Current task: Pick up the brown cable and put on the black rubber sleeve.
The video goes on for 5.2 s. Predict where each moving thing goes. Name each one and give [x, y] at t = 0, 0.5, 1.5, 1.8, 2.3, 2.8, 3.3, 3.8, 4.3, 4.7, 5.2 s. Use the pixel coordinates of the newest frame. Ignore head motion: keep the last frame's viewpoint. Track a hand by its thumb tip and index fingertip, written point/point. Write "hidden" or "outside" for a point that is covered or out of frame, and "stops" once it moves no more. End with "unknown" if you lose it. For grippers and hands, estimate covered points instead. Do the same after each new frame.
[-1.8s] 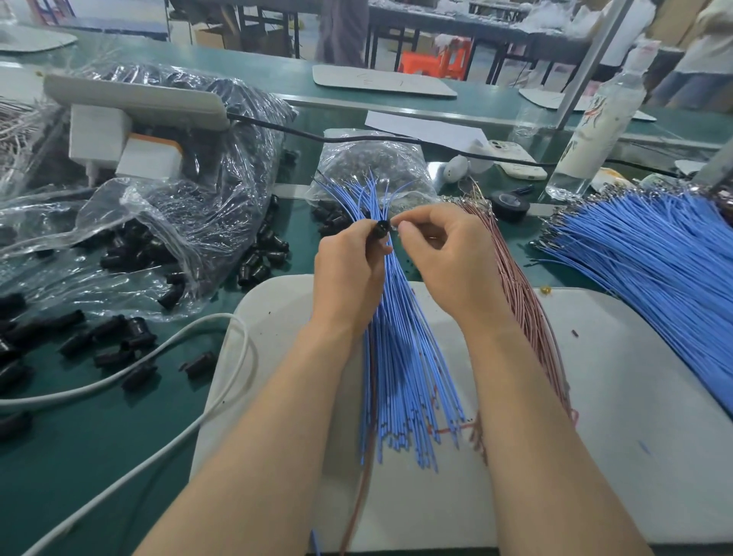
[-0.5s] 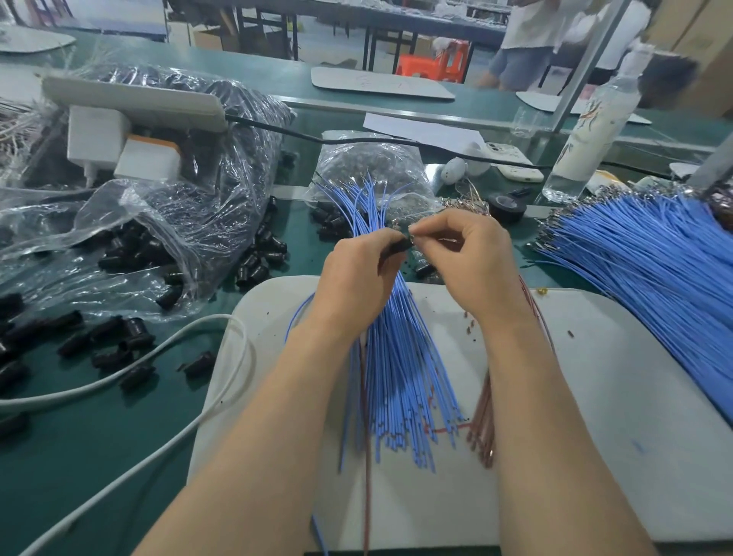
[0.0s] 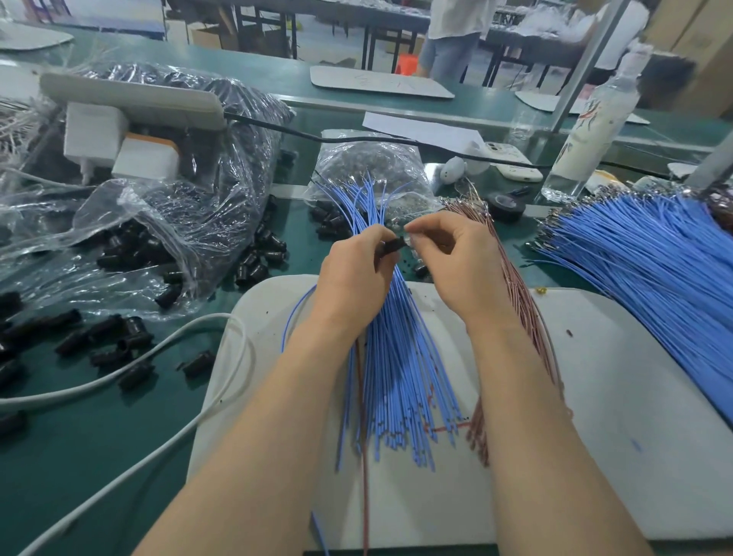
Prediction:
black rubber sleeve with brown and blue cables: [392, 245] [381, 229] [393, 240] [398, 246] [397, 254] [388, 236] [381, 238] [385, 226] [383, 227] [379, 225] [377, 234]
small clear bulb with metal leads: [408, 240] [400, 223] [408, 231] [414, 239] hidden hidden hidden [404, 221] [398, 221] [439, 208] hidden
left hand: [392, 249]/[396, 240] [384, 235]/[387, 224] [397, 241]/[398, 226] [402, 245]/[402, 240] [402, 252]/[403, 247] [390, 242]/[390, 219] [379, 239]/[379, 248] [380, 231]/[384, 234] [374, 229]/[381, 234] [372, 227]/[372, 234] [378, 235]/[377, 238]
right hand: [415, 234]/[404, 228] [410, 223]/[409, 215] [415, 226]/[408, 222] [418, 229]/[415, 226] [411, 237]/[413, 241] [391, 234]/[394, 231] [385, 230]/[392, 228] [413, 221]/[409, 208] [409, 221]/[404, 214] [446, 212]/[442, 204] [470, 252]/[454, 226]

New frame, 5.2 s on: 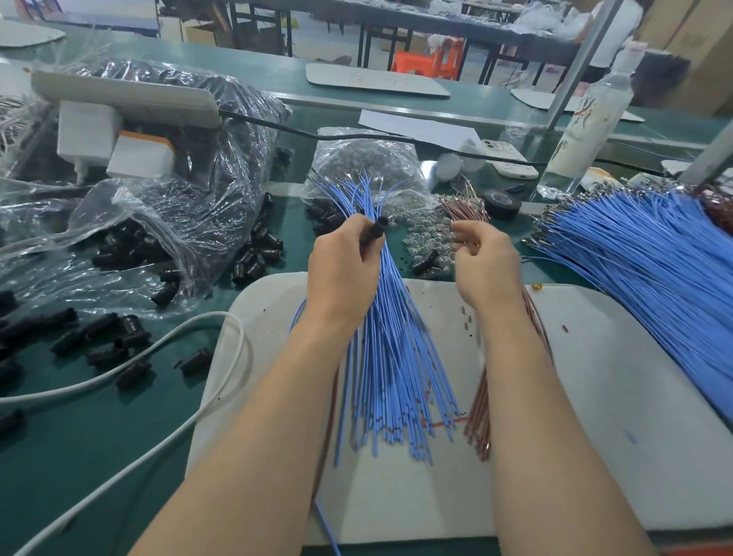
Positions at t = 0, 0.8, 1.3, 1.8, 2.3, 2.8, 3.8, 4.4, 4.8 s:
black rubber sleeve with brown and blue cables: [374, 232] [377, 228] [375, 232] [374, 231] [380, 237] [398, 248] [378, 236] stops
small clear bulb with metal leads: hidden hidden [430, 237] [391, 227] [393, 232] [414, 242] hidden hidden hidden
left hand: [375, 233]/[374, 236] [379, 232]/[377, 233] [374, 237]/[375, 239] [370, 234]/[377, 239] [368, 232]/[376, 238] [399, 250]/[402, 246] [376, 243]/[379, 233] stops
right hand: [467, 249]/[450, 224] [448, 261]/[431, 259] [430, 241]/[429, 235] [401, 231]/[394, 221] [398, 232]/[392, 225] [419, 241]/[413, 235] [412, 269]/[414, 273] [413, 255]/[415, 254] [401, 232]/[394, 223]

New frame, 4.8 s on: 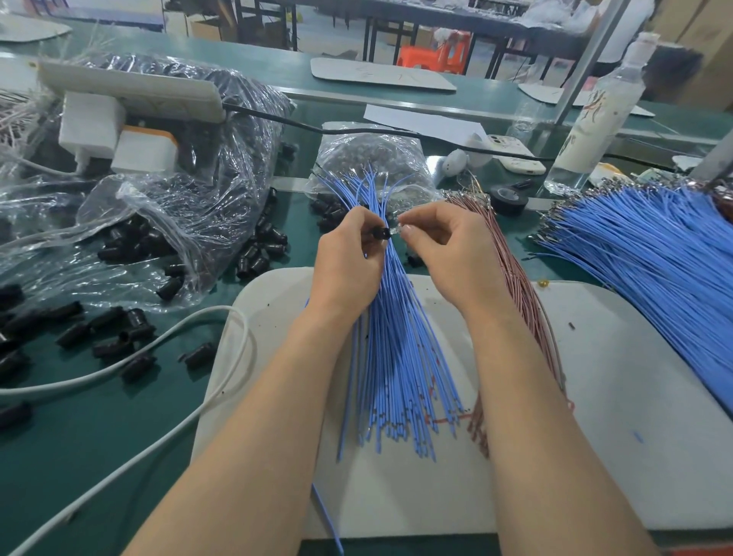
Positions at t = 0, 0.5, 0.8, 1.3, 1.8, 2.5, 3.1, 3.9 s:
left hand: [376, 241]/[386, 229] [382, 241]/[393, 228] [377, 231]/[380, 233] [370, 234]/[376, 236] [376, 233]/[378, 235] [372, 232]/[372, 241] [367, 233]/[371, 241] [374, 229]/[375, 230]
right hand: [404, 227]/[398, 218] [390, 236]/[393, 222] [386, 226]/[395, 220] [378, 233]/[388, 223] [414, 221]/[402, 212] [401, 233]/[391, 228] [402, 230]/[388, 225] [404, 213]/[402, 207]

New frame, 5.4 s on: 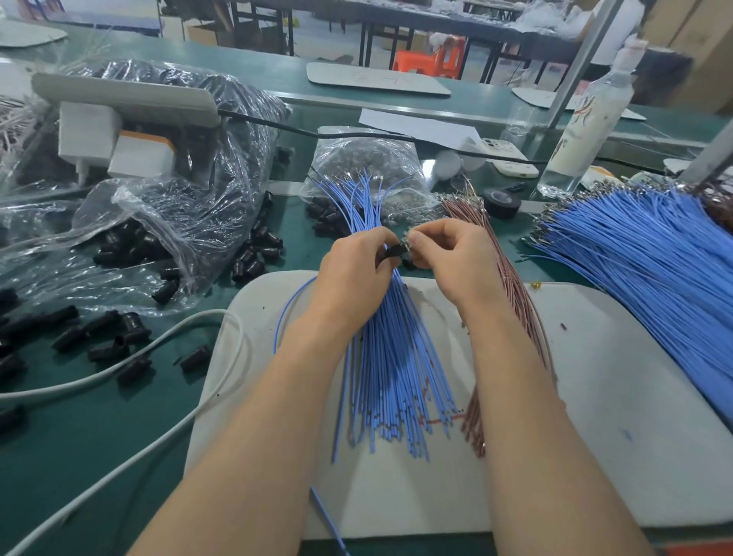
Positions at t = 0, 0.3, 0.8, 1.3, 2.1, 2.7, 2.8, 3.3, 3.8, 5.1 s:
black rubber sleeve with brown and blue cables: [393, 251] [372, 233] [377, 235] [384, 240] [396, 242] [391, 245] [389, 244] [371, 232] [376, 235] [389, 243]
small clear bulb with metal leads: [407, 244] [404, 234] [389, 233] [396, 232] [408, 231] hidden hidden hidden [387, 232] [402, 235]
left hand: [391, 254]/[396, 245] [369, 242]/[372, 230] [367, 250]/[380, 234] [378, 247]/[389, 236] [396, 246]/[399, 237] [392, 250]/[395, 242] [390, 248]/[393, 238] [369, 240]/[376, 226] [367, 246]/[380, 232] [388, 245]/[395, 234]
right hand: [412, 235]/[409, 234] [410, 227]/[407, 224] [399, 232]/[394, 225] [409, 239]/[396, 233] [416, 226]/[412, 218] [405, 230]/[402, 226] [402, 234]/[396, 224] [410, 213]/[408, 216] [396, 229]/[389, 221] [407, 233]/[401, 227]

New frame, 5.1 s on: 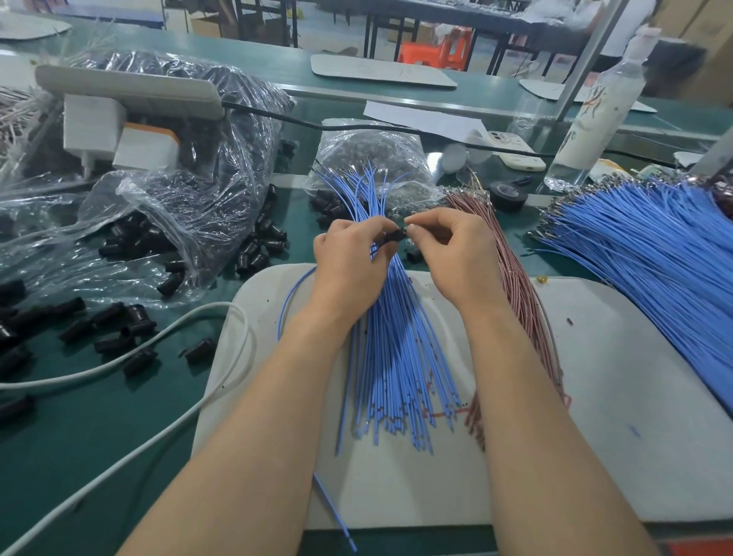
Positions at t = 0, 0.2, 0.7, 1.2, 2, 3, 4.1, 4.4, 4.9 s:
black rubber sleeve with brown and blue cables: [393, 236] [394, 235] [380, 215] [380, 222] [377, 231] [381, 231] [398, 244] [397, 244] [396, 236]
small clear bulb with metal leads: [405, 228] [409, 224] [418, 214] [400, 217] hidden [393, 225] [408, 239] [406, 238] [409, 232]
left hand: [392, 238]/[399, 227] [393, 235]/[399, 227] [378, 224]/[383, 211] [377, 234]/[389, 217] [377, 237]/[380, 239] [375, 235]/[383, 235] [393, 249]/[399, 241] [393, 248]/[401, 240] [394, 241]/[397, 235]
right hand: [411, 226]/[404, 219] [410, 223]/[405, 216] [418, 216]/[418, 213] [413, 219]/[406, 212] [383, 218]/[395, 225] [405, 227]/[394, 219] [413, 240]/[408, 233] [412, 242]/[408, 233] [411, 223]/[408, 229]

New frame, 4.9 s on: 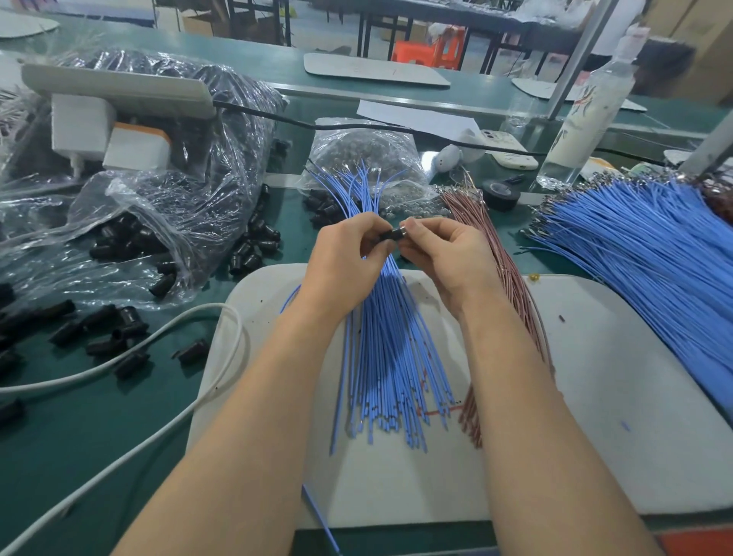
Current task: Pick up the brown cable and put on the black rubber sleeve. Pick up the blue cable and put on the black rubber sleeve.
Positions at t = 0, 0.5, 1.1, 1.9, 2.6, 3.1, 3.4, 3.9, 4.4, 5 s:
black rubber sleeve with brown and blue cables: [391, 235] [390, 240] [394, 235] [556, 85] [514, 218] stops
black rubber sleeve: hidden hidden hidden hidden hidden [270, 245] [272, 242] [353, 191] [344, 200] [334, 210]
left hand: [389, 240]/[392, 233] [398, 243]/[392, 239] [397, 239]/[393, 242] [586, 112]/[584, 137] [492, 168]/[495, 159] [222, 115]/[225, 108] [226, 128]/[232, 121] [334, 184]/[340, 181] [324, 209]/[329, 214] [343, 212]/[341, 214]
right hand: [406, 222]/[403, 227] [397, 229]/[389, 237] [400, 219]/[391, 236] [642, 236]/[627, 243] [482, 208]/[481, 202] [289, 237]/[273, 217] [265, 250]/[263, 236] [357, 196]/[358, 189] [342, 263]/[370, 253] [396, 229]/[391, 236]

